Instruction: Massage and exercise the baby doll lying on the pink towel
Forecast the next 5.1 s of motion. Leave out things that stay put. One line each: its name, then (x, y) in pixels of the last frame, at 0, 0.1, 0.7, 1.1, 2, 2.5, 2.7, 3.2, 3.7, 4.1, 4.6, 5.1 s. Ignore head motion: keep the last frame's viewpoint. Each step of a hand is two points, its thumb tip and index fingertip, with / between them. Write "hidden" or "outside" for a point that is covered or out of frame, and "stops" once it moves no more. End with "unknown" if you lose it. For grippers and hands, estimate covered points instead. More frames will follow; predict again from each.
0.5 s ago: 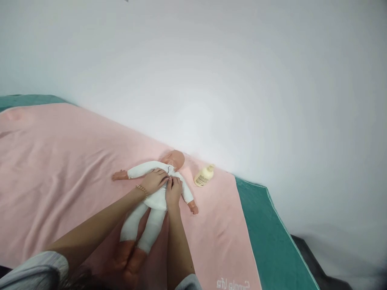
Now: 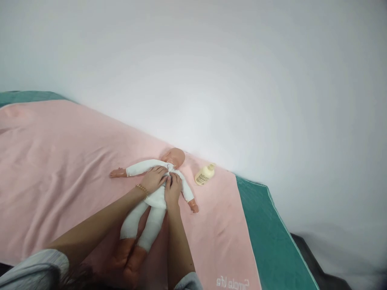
left hand: (167, 176)/(169, 172) (167, 176)/(168, 174) (166, 177)/(170, 171) (162, 177)/(166, 174) (152, 197)/(156, 198) (155, 191)/(157, 194) (154, 190)/(157, 191) (154, 194)/(159, 187) (158, 191)/(160, 187) (164, 174)/(165, 173) stops
right hand: (170, 177)/(169, 173) (170, 176)/(168, 173) (170, 178)/(169, 170) (173, 188)/(172, 180) (161, 206)/(156, 200) (165, 197)/(159, 197) (164, 198)/(160, 193) (165, 198)/(161, 192) (164, 195)/(161, 189) (175, 177)/(170, 174) (169, 176)/(167, 174) (169, 176)/(167, 172)

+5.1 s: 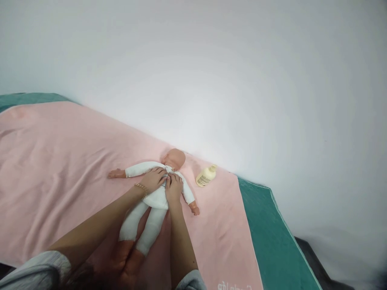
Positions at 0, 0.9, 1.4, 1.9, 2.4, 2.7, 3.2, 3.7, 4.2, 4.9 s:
left hand: (166, 177)/(168, 174) (159, 184)/(163, 181) (153, 196)/(153, 201) (153, 195)/(155, 195) (153, 190)/(155, 192) (156, 190)/(157, 192) (155, 188)/(158, 188) (162, 176)/(161, 179) (166, 174)/(166, 177) (167, 175)/(168, 174)
right hand: (169, 177)/(167, 173) (171, 190)/(168, 184) (162, 200)/(154, 203) (164, 201)/(158, 197) (164, 200)/(159, 195) (165, 198)/(160, 194) (165, 198)/(164, 191) (172, 186)/(167, 185) (170, 176)/(166, 178) (168, 176)/(166, 174)

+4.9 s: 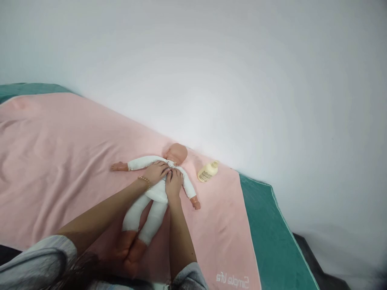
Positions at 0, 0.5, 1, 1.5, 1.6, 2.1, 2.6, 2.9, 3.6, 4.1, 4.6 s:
left hand: (169, 169)/(170, 169) (169, 169)/(171, 165) (155, 179)/(160, 178) (150, 192)/(154, 194) (150, 193)/(154, 194) (143, 203)/(153, 194) (153, 195)/(157, 194) (154, 194)/(158, 191) (154, 193)/(158, 187) (158, 191)/(162, 185) (167, 171)/(168, 171)
right hand: (170, 171)/(169, 169) (170, 171)/(170, 166) (173, 192)/(171, 184) (162, 198)/(155, 197) (163, 198)/(155, 197) (164, 205)/(157, 200) (165, 199)/(159, 196) (166, 199)/(161, 194) (166, 195)/(163, 188) (167, 189)/(163, 186) (173, 171)/(169, 170)

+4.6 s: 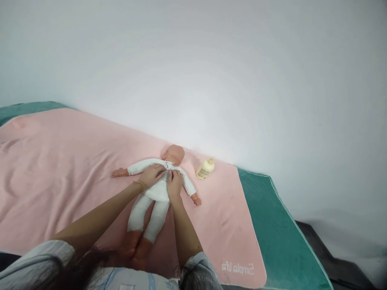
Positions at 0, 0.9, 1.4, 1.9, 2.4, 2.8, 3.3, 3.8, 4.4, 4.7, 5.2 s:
left hand: (166, 172)/(167, 172) (166, 172)/(167, 168) (167, 170)/(168, 166) (167, 170)/(169, 165) (155, 194)/(157, 197) (157, 192)/(158, 198) (158, 189)/(159, 192) (156, 186)/(159, 187) (159, 183)/(161, 183) (159, 180)/(161, 182) (166, 171)/(168, 168)
right hand: (171, 171)/(168, 171) (169, 173)/(168, 169) (169, 172)/(168, 166) (170, 172)/(170, 167) (164, 203)/(158, 199) (164, 197)/(157, 201) (167, 190)/(160, 192) (168, 187)/(161, 188) (166, 185)/(162, 183) (168, 184)/(164, 182) (169, 172)/(167, 170)

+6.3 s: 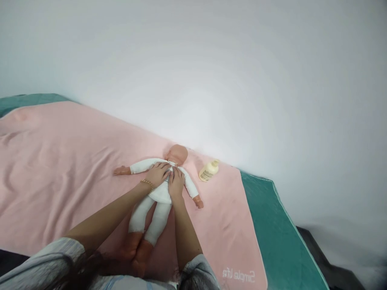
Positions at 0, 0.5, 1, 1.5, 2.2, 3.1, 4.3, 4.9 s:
left hand: (169, 171)/(172, 166) (159, 182)/(164, 180) (157, 195)/(158, 199) (156, 195)/(160, 194) (161, 191)/(163, 189) (159, 186)/(162, 182) (171, 173)/(172, 171) (171, 172)/(171, 168)
right hand: (172, 172)/(172, 166) (174, 191)/(173, 182) (165, 198)/(159, 198) (167, 197)/(162, 193) (168, 191)/(163, 190) (170, 189)/(167, 184) (175, 172)/(170, 171) (174, 170)/(171, 168)

